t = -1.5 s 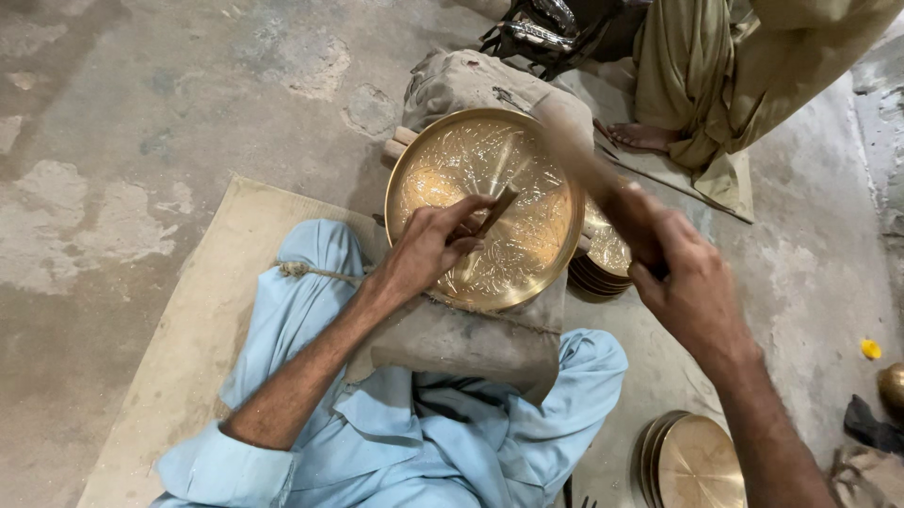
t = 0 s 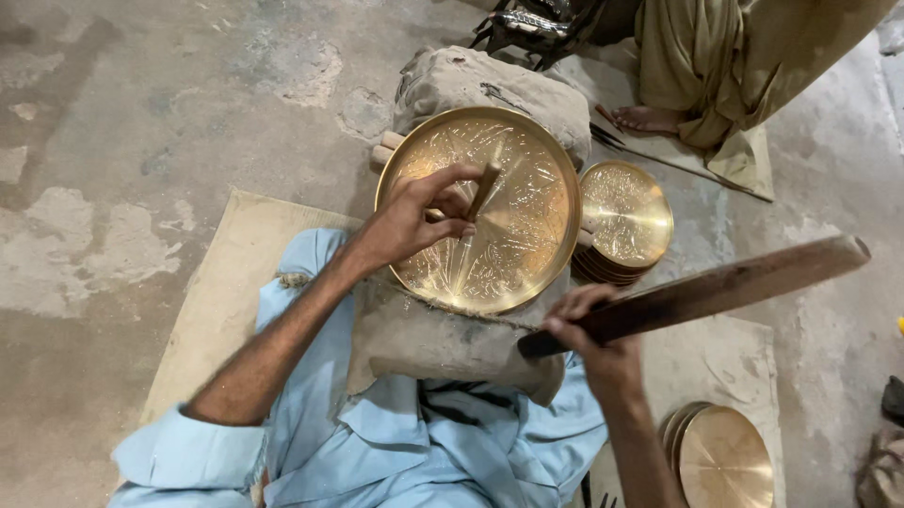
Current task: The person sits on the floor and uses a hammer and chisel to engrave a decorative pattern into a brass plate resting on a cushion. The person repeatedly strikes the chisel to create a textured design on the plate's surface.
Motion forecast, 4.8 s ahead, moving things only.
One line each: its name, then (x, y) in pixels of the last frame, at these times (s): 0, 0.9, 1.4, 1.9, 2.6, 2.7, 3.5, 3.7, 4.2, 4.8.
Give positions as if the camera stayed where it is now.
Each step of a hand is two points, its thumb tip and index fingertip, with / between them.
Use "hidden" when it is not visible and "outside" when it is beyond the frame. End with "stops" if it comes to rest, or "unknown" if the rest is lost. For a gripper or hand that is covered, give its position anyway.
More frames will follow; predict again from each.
long wooden mallet stick: (699, 295) (580, 258) (580, 214) (583, 212) (564, 185) (558, 137) (538, 156) (556, 162) (575, 196) (583, 230)
small metal chisel: (480, 195) (508, 236) (486, 209) (494, 217) (476, 201) (461, 198) (416, 212) (423, 208) (439, 211) (491, 217)
left hand: (474, 228)/(487, 174) (474, 248)/(512, 233) (467, 235)/(486, 193) (468, 240)/(499, 206) (455, 228)/(471, 186) (454, 227)/(462, 189) (440, 226)/(417, 204) (440, 227)/(423, 202) (451, 232)/(436, 193) (469, 245)/(489, 202)
right hand: (553, 323)/(578, 310) (582, 307)/(611, 281) (606, 275)/(626, 237) (608, 276)/(627, 234) (612, 231)/(605, 180) (597, 200)/(592, 140) (547, 162)/(503, 121) (564, 161)/(522, 129) (614, 216)/(581, 167) (619, 281)/(622, 230)

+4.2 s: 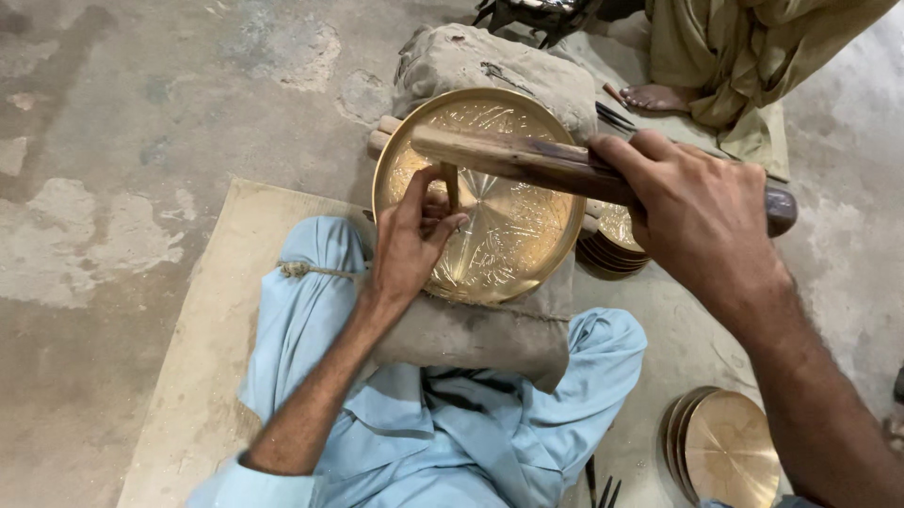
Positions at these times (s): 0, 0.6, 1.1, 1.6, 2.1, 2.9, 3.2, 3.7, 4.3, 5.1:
long wooden mallet stick: (596, 175) (602, 211) (610, 210) (630, 250) (608, 283) (646, 206) (628, 173) (598, 163) (591, 174) (598, 172)
small metal chisel: (452, 190) (505, 197) (514, 211) (519, 230) (518, 243) (482, 187) (488, 191) stops
left hand: (464, 212)/(448, 171) (482, 226)/(504, 180) (485, 235)/(514, 199) (486, 239)/(524, 218) (484, 243)/(527, 231) (474, 221)/(483, 174) (474, 222)/(488, 178) (474, 222)/(488, 174) (476, 220)/(490, 180) (477, 224)/(493, 183)
right hand: (637, 197)/(603, 144) (638, 265)/(644, 211) (623, 258)/(646, 220) (602, 280)/(629, 254) (592, 300)/(615, 283) (608, 297)/(658, 248) (614, 262)/(653, 209) (631, 241)/(631, 155) (626, 222)/(609, 148) (626, 234)/(620, 159)

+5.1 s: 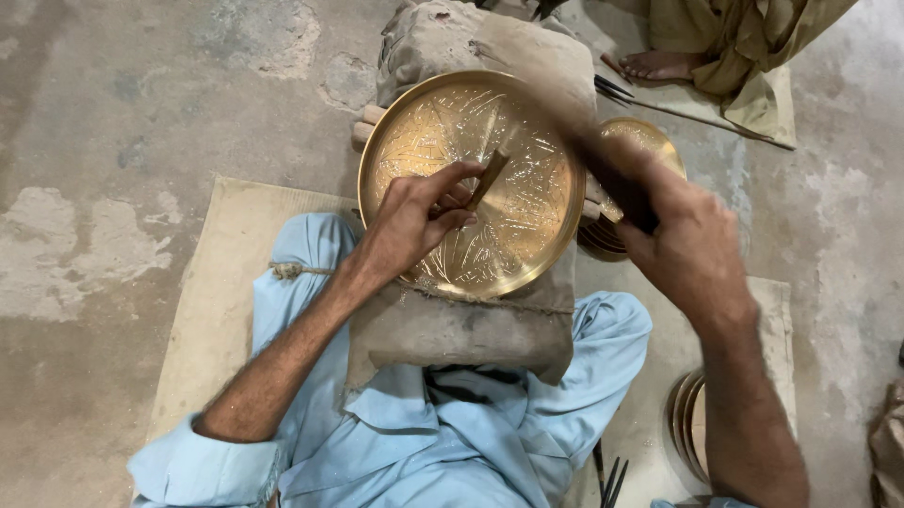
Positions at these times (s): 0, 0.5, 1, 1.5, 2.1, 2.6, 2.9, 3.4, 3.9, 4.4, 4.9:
long wooden mallet stick: (596, 152) (591, 172) (635, 150) (650, 193) (582, 261) (594, 303) (606, 282) (599, 268) (611, 290) (616, 278) (640, 242)
small metal chisel: (486, 181) (490, 184) (491, 194) (504, 206) (513, 244) (511, 271) (522, 238) (516, 247) (513, 257) (513, 252) (508, 222)
left hand: (471, 214)/(485, 171) (475, 219)/(490, 173) (472, 223)/(493, 174) (474, 230)/(505, 188) (482, 241)/(526, 235) (496, 256)/(527, 261) (486, 231)/(523, 231) (483, 246)/(525, 236) (487, 251)/(526, 249) (486, 238)/(522, 235) (478, 230)/(507, 205)
right hand: (629, 216)/(619, 138) (621, 227)/(632, 150) (616, 228)/(638, 182) (609, 261)/(627, 225) (592, 300)/(611, 279) (598, 295)/(603, 288) (606, 299)/(618, 283) (599, 303)/(612, 282) (597, 300)/(614, 290) (593, 295)/(614, 280) (610, 274)/(628, 246)

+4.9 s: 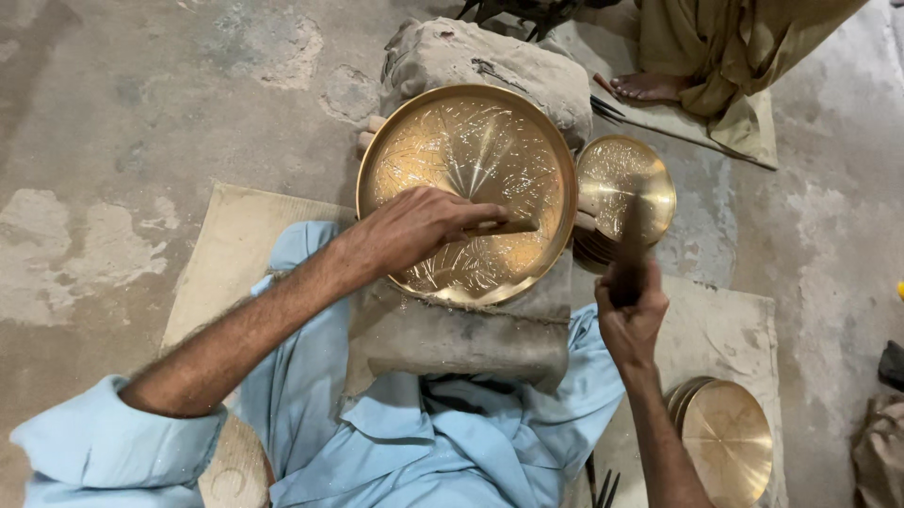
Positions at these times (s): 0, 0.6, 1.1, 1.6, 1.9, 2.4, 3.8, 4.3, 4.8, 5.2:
long wooden mallet stick: (631, 251) (663, 152) (557, 95) (590, 154) (553, 129) (583, 147) (602, 208) (693, 265) (628, 234) (625, 238)
small metal chisel: (504, 229) (475, 194) (435, 185) (422, 187) (421, 189) (462, 185) (487, 191) (463, 184) (493, 218) (494, 221)
left hand: (475, 237)/(504, 213) (455, 225)/(469, 179) (442, 215)/(434, 180) (438, 213)/(418, 175) (442, 213)/(418, 179) (457, 215)/(462, 176) (461, 222)/(483, 176) (461, 221)/(466, 171) (465, 237)/(498, 205) (461, 236)/(500, 212)
right hand: (603, 282)/(620, 254) (614, 232)/(652, 163) (611, 164)/(587, 93) (625, 184)/(572, 114) (598, 153)/(566, 86) (628, 180)/(596, 110) (624, 238)/(627, 168) (552, 311)/(577, 291) (599, 289)/(619, 258) (608, 286)/(646, 237)

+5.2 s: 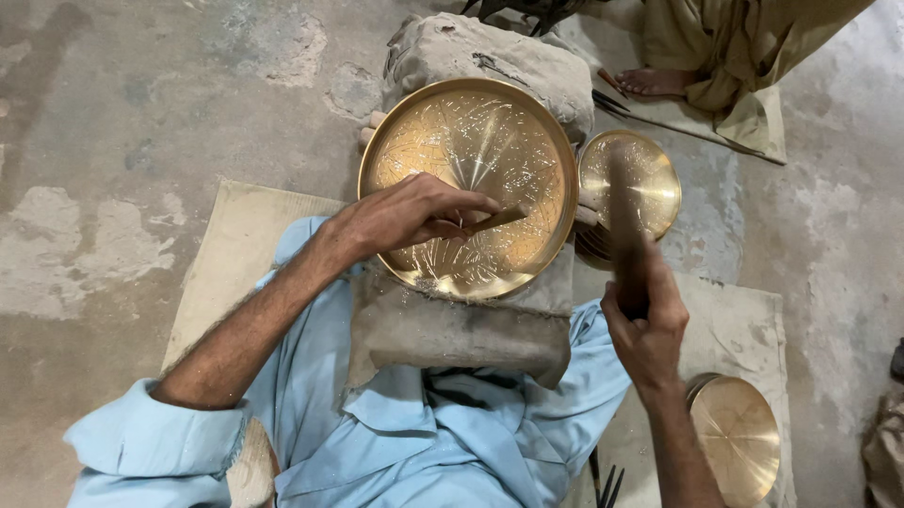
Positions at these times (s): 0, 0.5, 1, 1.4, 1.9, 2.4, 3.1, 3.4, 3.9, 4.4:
long wooden mallet stick: (627, 237) (604, 224) (589, 218) (604, 178) (542, 131) (545, 150) (593, 183) (615, 189) (604, 203) (603, 216)
small metal chisel: (496, 220) (480, 204) (478, 202) (471, 200) (417, 202) (408, 211) (450, 197) (484, 201) stops
left hand: (463, 235)/(502, 211) (457, 229)/(477, 184) (454, 232)/(476, 189) (454, 233)/(469, 188) (439, 223)/(413, 193) (433, 228)/(380, 179) (459, 225)/(450, 185) (466, 231)/(484, 184) (470, 233)/(492, 183) (468, 235)/(487, 189)
right hand: (611, 285)/(649, 237) (616, 271)/(623, 207) (612, 257)/(600, 193) (612, 245)/(631, 168) (584, 163)/(557, 87) (543, 156)/(491, 114) (620, 213)/(591, 142) (643, 237)/(631, 162) (629, 247)/(622, 181) (627, 254)/(617, 196)

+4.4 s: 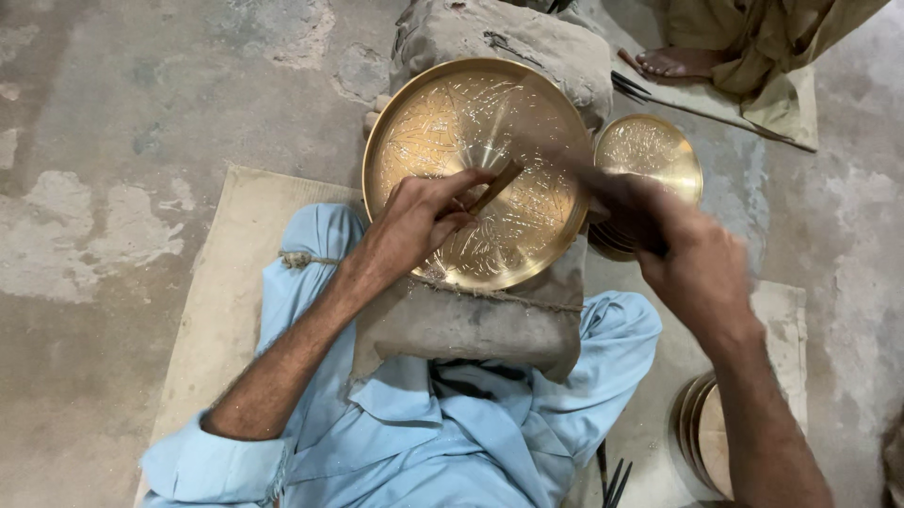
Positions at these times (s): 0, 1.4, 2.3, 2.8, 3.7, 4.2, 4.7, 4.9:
long wooden mallet stick: (617, 202) (600, 225) (641, 198) (602, 169) (618, 131) (596, 191) (594, 201) (628, 180)
small metal chisel: (494, 189) (508, 210) (483, 179) (483, 182) (486, 185) (485, 190) (487, 190) (491, 198)
left hand: (473, 222)/(493, 173) (475, 235)/(509, 198) (469, 213)/(481, 164) (468, 215)/(484, 170) (466, 216)/(484, 168) (466, 220)/(483, 170) (466, 223)/(487, 173) (470, 228)/(492, 181)
right hand: (642, 242)/(633, 180) (624, 272)/(638, 238) (630, 259)/(664, 208) (647, 241)/(641, 162) (639, 219)/(660, 139) (640, 237)/(617, 169) (632, 254)/(622, 189) (618, 257)/(648, 178)

